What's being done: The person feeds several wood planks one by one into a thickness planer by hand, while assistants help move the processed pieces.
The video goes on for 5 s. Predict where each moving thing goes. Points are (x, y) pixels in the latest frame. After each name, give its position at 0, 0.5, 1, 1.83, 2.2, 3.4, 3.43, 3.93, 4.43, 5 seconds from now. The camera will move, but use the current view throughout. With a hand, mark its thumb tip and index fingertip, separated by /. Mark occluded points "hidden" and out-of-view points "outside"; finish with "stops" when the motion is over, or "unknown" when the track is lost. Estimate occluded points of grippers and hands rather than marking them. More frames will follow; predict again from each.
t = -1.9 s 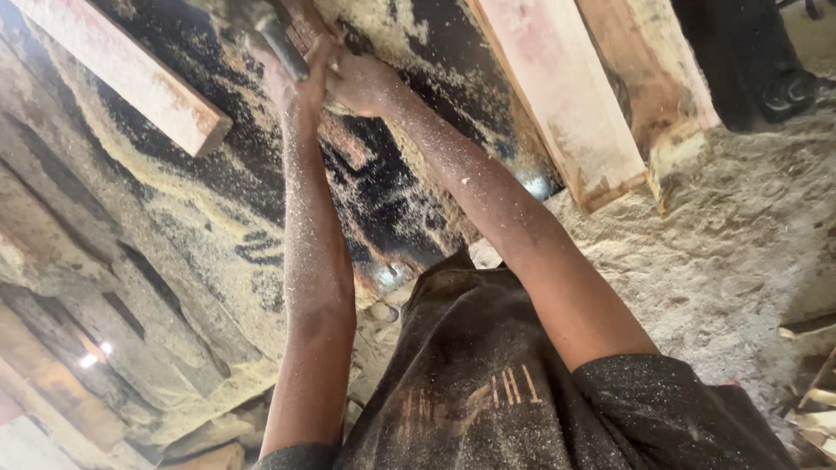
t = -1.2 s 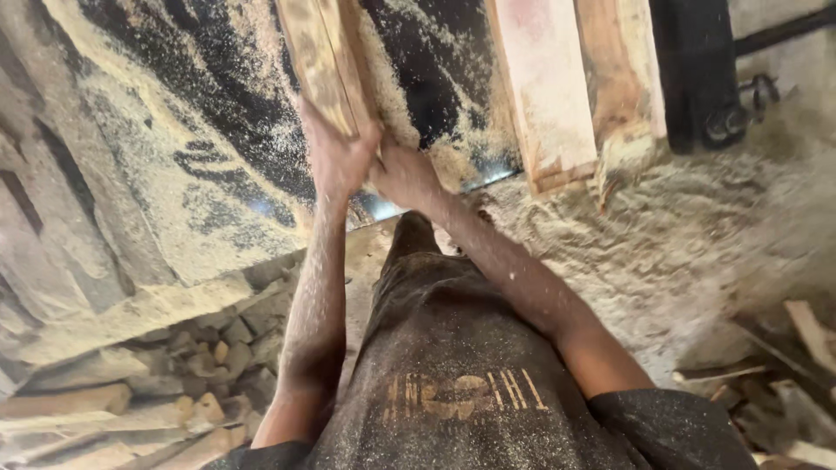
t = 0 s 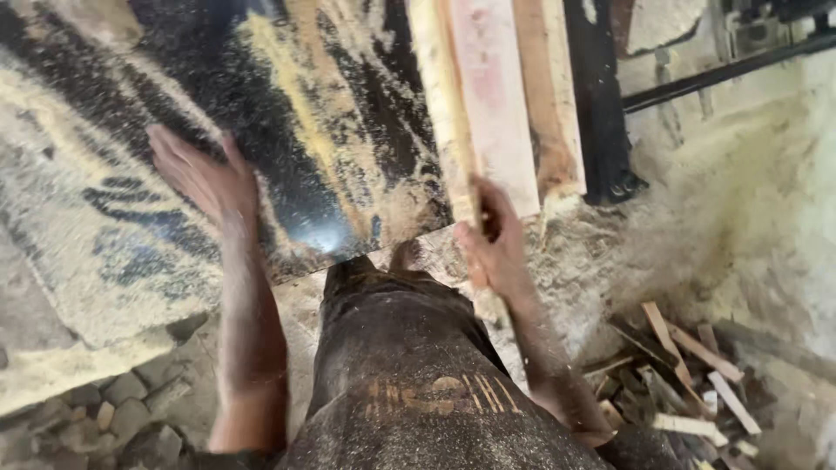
yellow plank with slanted end: (447, 131) (582, 58) (568, 81) stops
pale pink plank with orange edge: hidden hidden outside outside (354, 143) (491, 82) (488, 78) (501, 26) stops
left hand: (223, 132)/(153, 121) (291, 161)/(252, 139) (308, 149)/(278, 133) (389, 85)/(340, 44) (406, 256)/(368, 220) (229, 185)/(183, 176) (244, 178)/(198, 165) (292, 167)/(286, 164) (289, 153)/(290, 156) (288, 150)/(289, 155)
right hand: (459, 227)/(473, 178) (531, 137)/(567, 96) (357, 15)/(376, 18) (366, 33)/(392, 61) (391, 205)/(409, 214) (468, 108)/(505, 56) (466, 104)/(504, 51) (411, 128)/(418, 94) (338, 50)/(365, 41) (213, 2)/(202, 7)

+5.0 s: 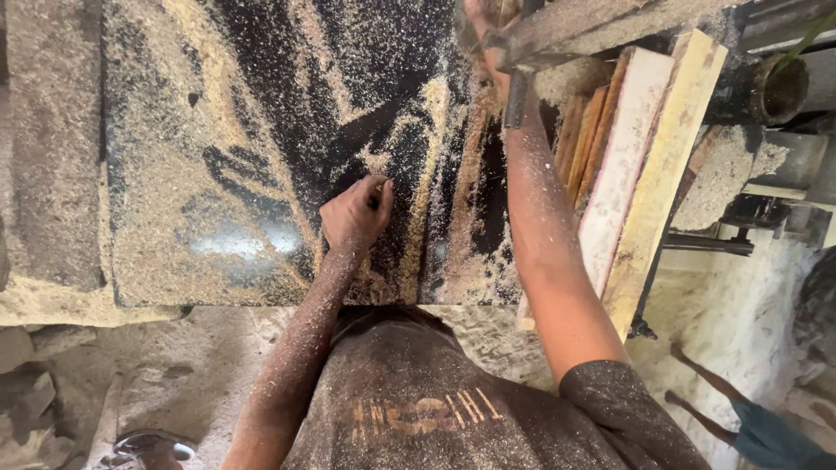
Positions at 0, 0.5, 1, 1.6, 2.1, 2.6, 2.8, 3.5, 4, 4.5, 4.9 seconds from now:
thick pale plank with square ends: hidden (473, 18) (476, 17) (438, 91) (351, 201) (247, 114) (150, 32) hidden hidden hidden hidden
wide pale yellow plank: hidden hidden hidden (455, 105) (401, 187) (410, 90) (406, 79) (545, 141) (601, 141) (609, 294) (609, 294)
left hand: (387, 181)/(383, 183) (448, 33)/(404, 10) (509, 28)/outside (467, 123)/(422, 56) (374, 268)/(329, 223) (286, 241)/(234, 199) (227, 170)/(159, 125) (285, 60)/(246, 16) (311, 112)/(288, 77) (305, 121)/(286, 95) (325, 134)/(314, 115)
right hand: (434, 48)/(402, 32) (465, 50)/(476, 50) (482, 48)/(487, 51) (429, 140)/(447, 138) (414, 308)/(418, 286) (384, 208)/(425, 170) (388, 198)/(427, 163) (506, 209)/(537, 176) (550, 158)/(596, 133) (439, 145)/(459, 114) (418, 47)/(464, 23)

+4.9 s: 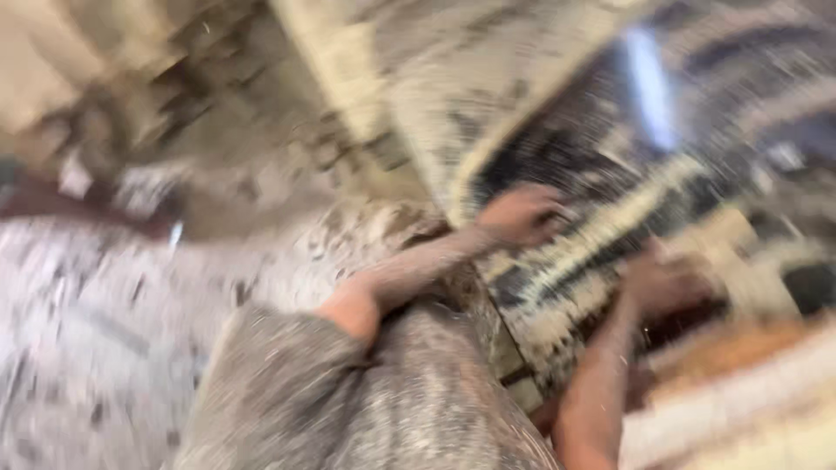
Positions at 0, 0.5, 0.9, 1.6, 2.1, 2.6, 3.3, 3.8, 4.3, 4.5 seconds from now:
thick wood plank with pointed end: hidden hidden hidden hidden hidden (746, 219) (666, 177) (671, 206) (660, 203) (655, 201)
left hand: (557, 226)/(559, 209) (536, 184)/(542, 174) (547, 176)/(550, 169) (535, 189)/(536, 184) (547, 191)/(551, 179) (573, 203)/(580, 182) (667, 142)/(654, 127) (667, 213)/(700, 143) (643, 230)/(663, 153) (631, 232)/(656, 159)
right hand: (655, 236)/(703, 254) (505, 248)/(513, 235) (579, 248)/(574, 249) (597, 259)/(590, 259) (604, 264)/(602, 264) (656, 259)/(656, 255) (686, 173)/(680, 181) (650, 204)/(668, 204) (627, 216)/(648, 214) (616, 218)/(639, 216)

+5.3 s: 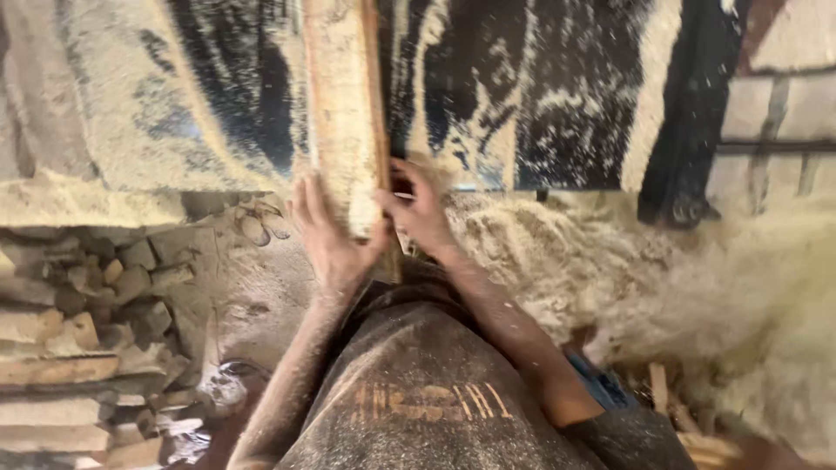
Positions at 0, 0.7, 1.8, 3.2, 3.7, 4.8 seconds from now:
thick wood plank with pointed end: (344, 111) outside outside stops
thick pale plank with square ends: hidden hidden hidden (398, 22) (331, 77) outside
narrow pale yellow plank: (379, 117) (413, 21) hidden hidden hidden hidden
thin grey wood strip: hidden hidden hidden outside (428, 68) hidden
left hand: (384, 211)/(315, 170) outside (82, 111)/(29, 96) (412, 184)/(370, 151) (307, 158)/(359, 153) (120, 141)/(134, 125)
right hand: (384, 193)/(394, 170) (470, 107)/(478, 97) (419, 84)/(426, 58) (377, 141)/(432, 109) (437, 195)/(446, 183) (453, 158)/(457, 144)

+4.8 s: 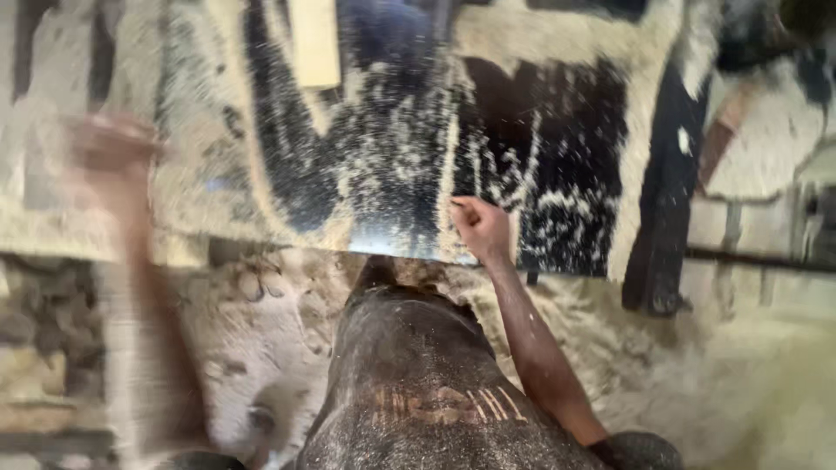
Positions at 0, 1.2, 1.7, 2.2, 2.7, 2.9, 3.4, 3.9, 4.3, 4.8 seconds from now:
thick wood plank with pointed end: outside outside (432, 38) (430, 49) (421, 75) (395, 109) (399, 117) (315, 60) (302, 16) (302, 16)
thick pale plank with square ends: (313, 42) (313, 42) (313, 42) (313, 42) hidden hidden hidden hidden hidden outside
pale plank with rough bark edge: hidden hidden hidden hidden hidden (440, 120) (541, 196) (612, 167) (619, 154) (619, 154)
left hand: (202, 162)/(215, 152) (414, 74)/(400, 71) (425, 29)/(412, 16) (451, 49)/outside (444, 91)/(395, 33) (414, 185)/(357, 126) (422, 186)/(388, 139) (320, 21)/(305, 16) (420, 155)/(400, 178) (423, 134)/(414, 152)
right hand: (456, 209)/(458, 200) (482, 64)/(481, 59) (451, 44)/(472, 33) (434, 66)/(455, 65) (425, 119)/(441, 113) (382, 208)/(411, 182) (552, 288)/(552, 277) (609, 268)/(628, 269) (483, 112)/(494, 116) (479, 9)/outside

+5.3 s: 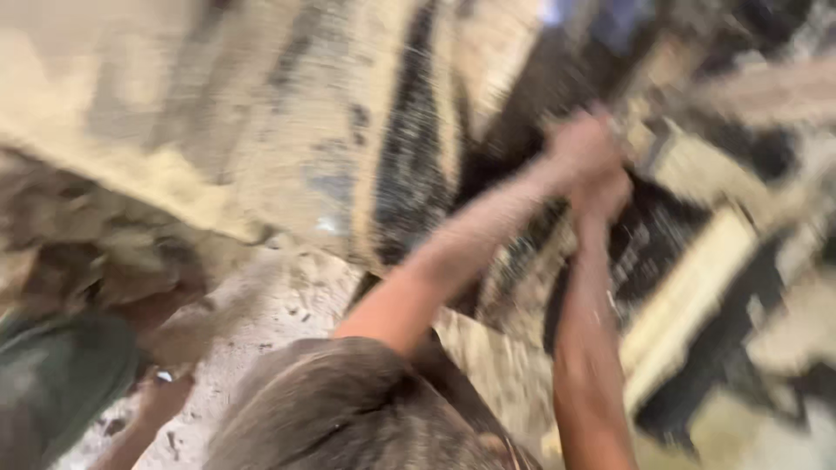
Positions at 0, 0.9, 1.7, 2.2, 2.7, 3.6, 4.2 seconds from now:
thick wood plank with pointed end: (494, 59) hidden hidden hidden hidden hidden (646, 71)
thick pale plank with square ends: (640, 91) (548, 246) (623, 276) (621, 277) (633, 297) stops
left hand: (635, 147)/(595, 110) (500, 337)/(497, 309) (409, 168)/(414, 151) (417, 198)/(414, 192) (266, 151)/(262, 124) (500, 189)/(473, 197) (627, 109)/(612, 95)
right hand: (560, 153)/(577, 151) (518, 340)/(528, 319) (561, 300)/(608, 302) (566, 309)/(615, 302) (581, 296)/(598, 286) (576, 242)/(574, 240) (653, 102)/(645, 98)

